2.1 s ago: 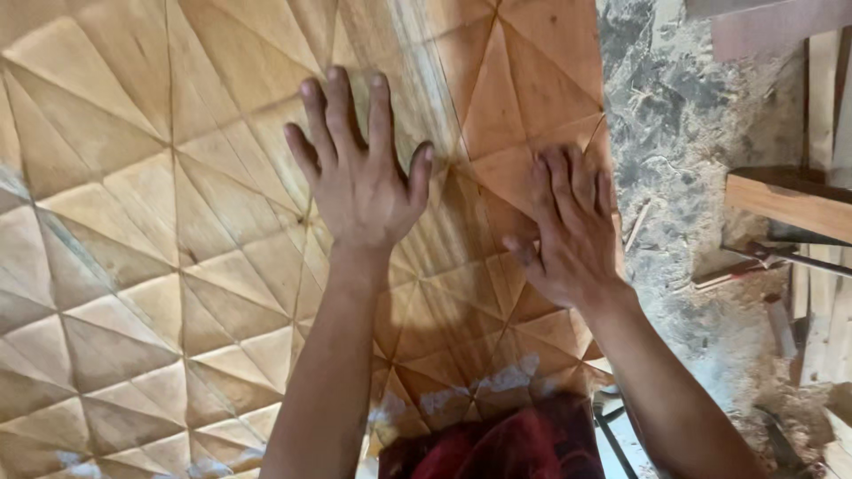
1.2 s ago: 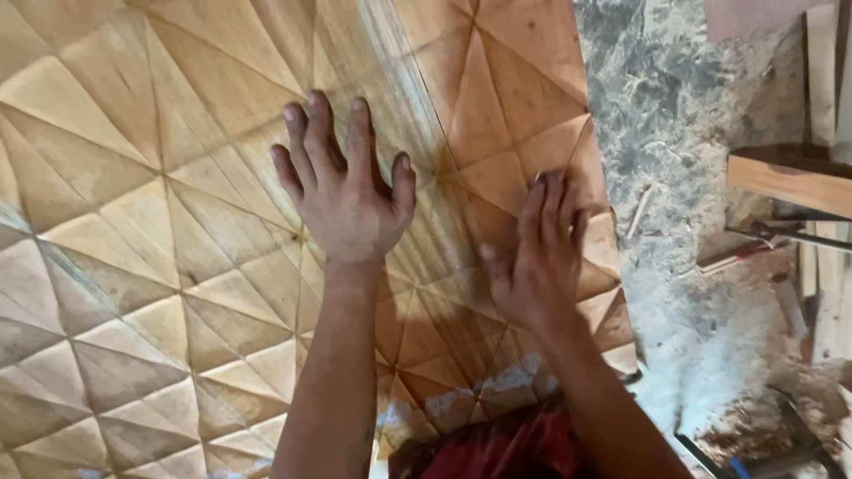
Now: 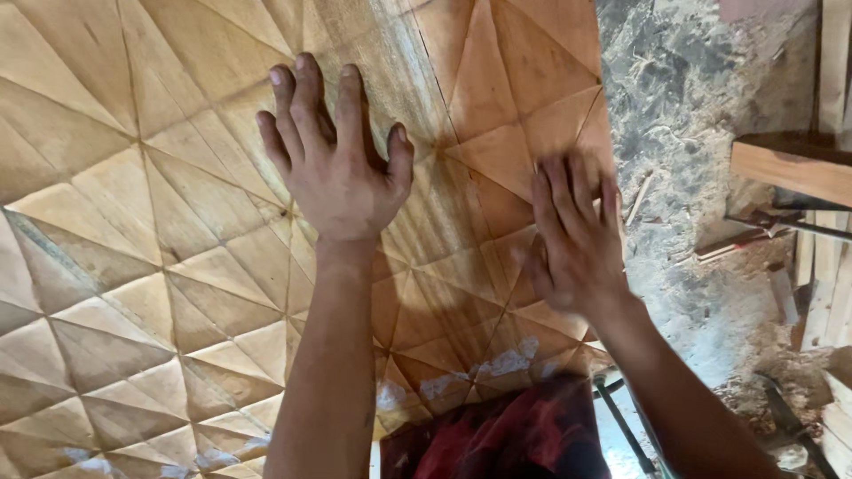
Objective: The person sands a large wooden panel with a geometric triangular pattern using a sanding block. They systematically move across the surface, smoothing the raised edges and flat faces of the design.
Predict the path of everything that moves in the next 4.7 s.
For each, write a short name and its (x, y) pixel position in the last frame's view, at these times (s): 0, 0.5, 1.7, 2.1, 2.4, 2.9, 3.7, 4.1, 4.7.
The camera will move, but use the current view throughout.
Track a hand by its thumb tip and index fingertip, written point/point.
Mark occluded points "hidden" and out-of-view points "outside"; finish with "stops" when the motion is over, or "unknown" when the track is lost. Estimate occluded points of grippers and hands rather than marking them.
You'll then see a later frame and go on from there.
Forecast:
small maroon sandpaper block: (556, 173) (574, 124) (562, 184) (559, 204) (519, 212) (485, 150) (494, 218) (471, 170) (491, 177)
right hand: (515, 238)/(541, 170) (507, 186)/(565, 128) (502, 226)/(544, 166) (505, 265)/(531, 194) (496, 278)/(495, 206) (481, 241)/(466, 169) (459, 279)/(472, 210) (452, 257)/(459, 184) (473, 254)/(471, 184)

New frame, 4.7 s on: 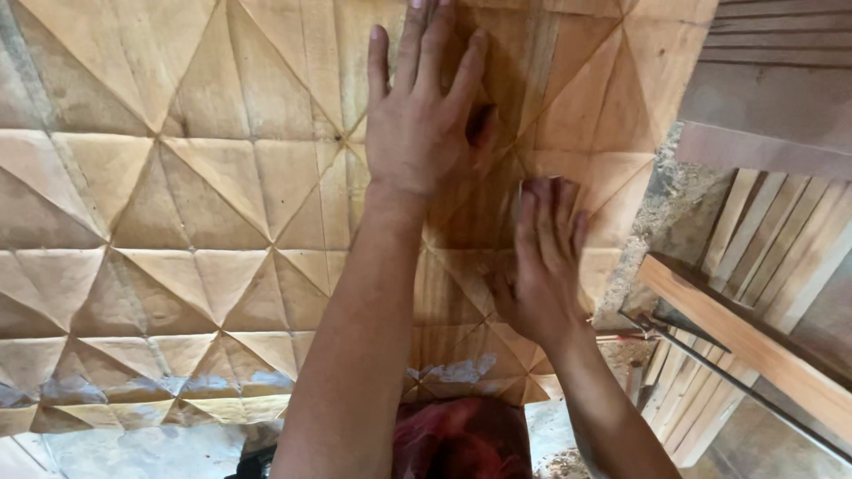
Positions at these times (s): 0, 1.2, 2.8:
small maroon sandpaper block: (547, 197) (545, 181) (532, 292)
left hand: (493, 114)/(483, 32) (501, 117)/(493, 36) (489, 112)/(480, 69)
right hand: (491, 261)/(530, 196) (482, 257)/(523, 191) (510, 324)/(518, 294)

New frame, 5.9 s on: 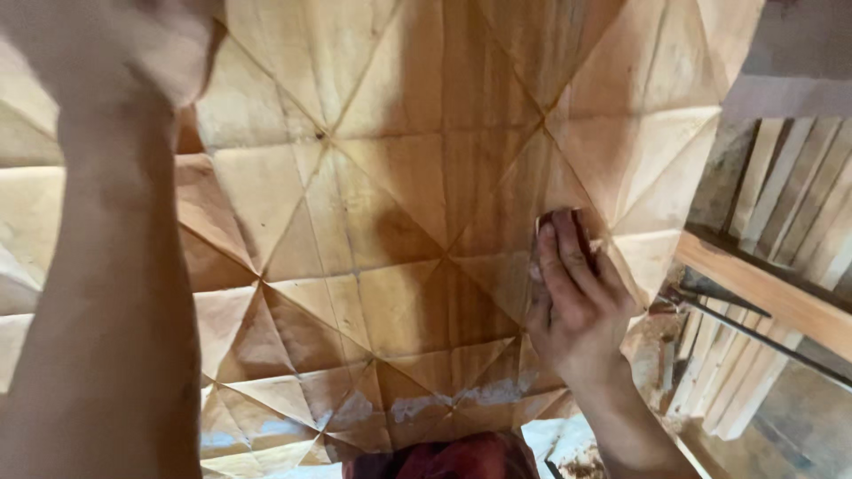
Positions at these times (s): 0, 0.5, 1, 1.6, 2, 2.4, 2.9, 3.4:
small maroon sandpaper block: (563, 233) (568, 159) (591, 208) (564, 173) (552, 157) (573, 157) (566, 154) (578, 151)
left hand: outside/(165, 17) outside unknown
right hand: (547, 249)/(550, 211) (549, 202)/(557, 161) (577, 232)/(598, 196) unknown

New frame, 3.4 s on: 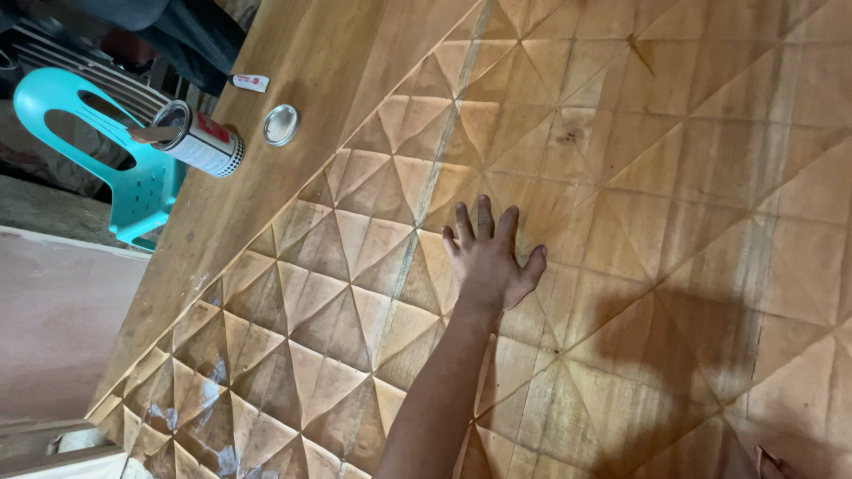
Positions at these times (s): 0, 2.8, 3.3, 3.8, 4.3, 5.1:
small maroon sandpaper block: (772, 466) hidden hidden hidden (738, 459) outside

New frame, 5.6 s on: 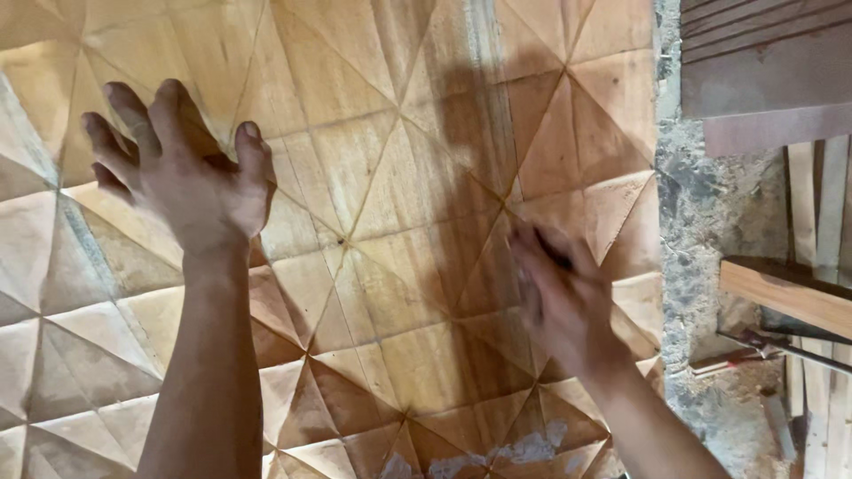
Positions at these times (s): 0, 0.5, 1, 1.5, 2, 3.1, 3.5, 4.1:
small maroon sandpaper block: (541, 247) (543, 258) (555, 271) (557, 232) (593, 250) (575, 229) (571, 209) (563, 202)
left hand: (249, 122)/(166, 80) (252, 121)/(172, 86) (246, 113)/(166, 77) (248, 115)/(169, 78) (244, 118)/(167, 78) (240, 120)/(168, 87) (299, 191)/(243, 156) (458, 267)/(395, 255)
right hand: (533, 269)/(516, 243) (535, 274)/(521, 246) (540, 284)/(531, 260) (556, 245)/(542, 233) (588, 252)/(566, 243) (581, 249)/(553, 236) (594, 246)/(553, 214) (596, 235)/(552, 217)

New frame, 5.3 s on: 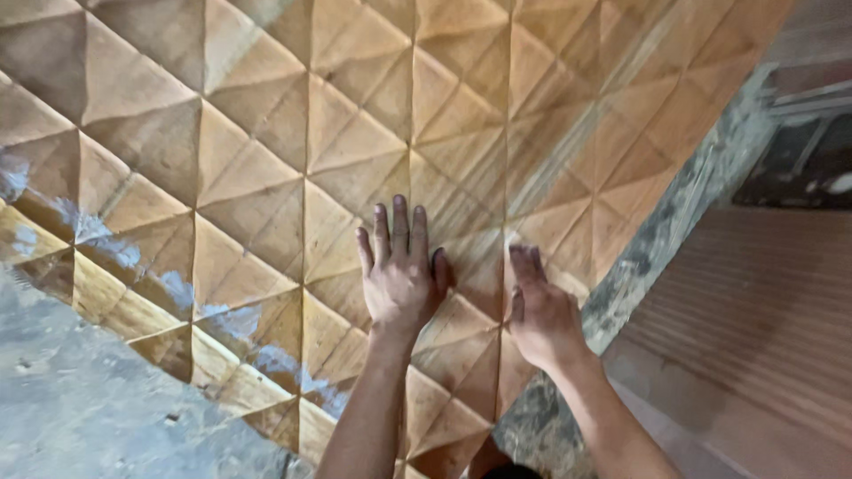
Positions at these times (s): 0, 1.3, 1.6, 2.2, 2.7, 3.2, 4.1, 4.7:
small maroon sandpaper block: (524, 263) (508, 257) (516, 249) (507, 302) (513, 278) (523, 388) (511, 419) (499, 390)
left hand: (440, 257)/(418, 210) (450, 317)/(460, 269) (459, 319)/(464, 270) (455, 313)/(460, 267) (455, 316)/(462, 269) (475, 422)/(474, 355) (466, 399)/(471, 352) (464, 298)/(455, 239)
right hand: (524, 295)/(516, 254) (495, 288)/(501, 247) (501, 285)/(505, 250) (499, 318)/(493, 275) (502, 309)/(495, 272) (525, 419)/(515, 378) (501, 449)/(506, 410) (482, 417)/(487, 379)

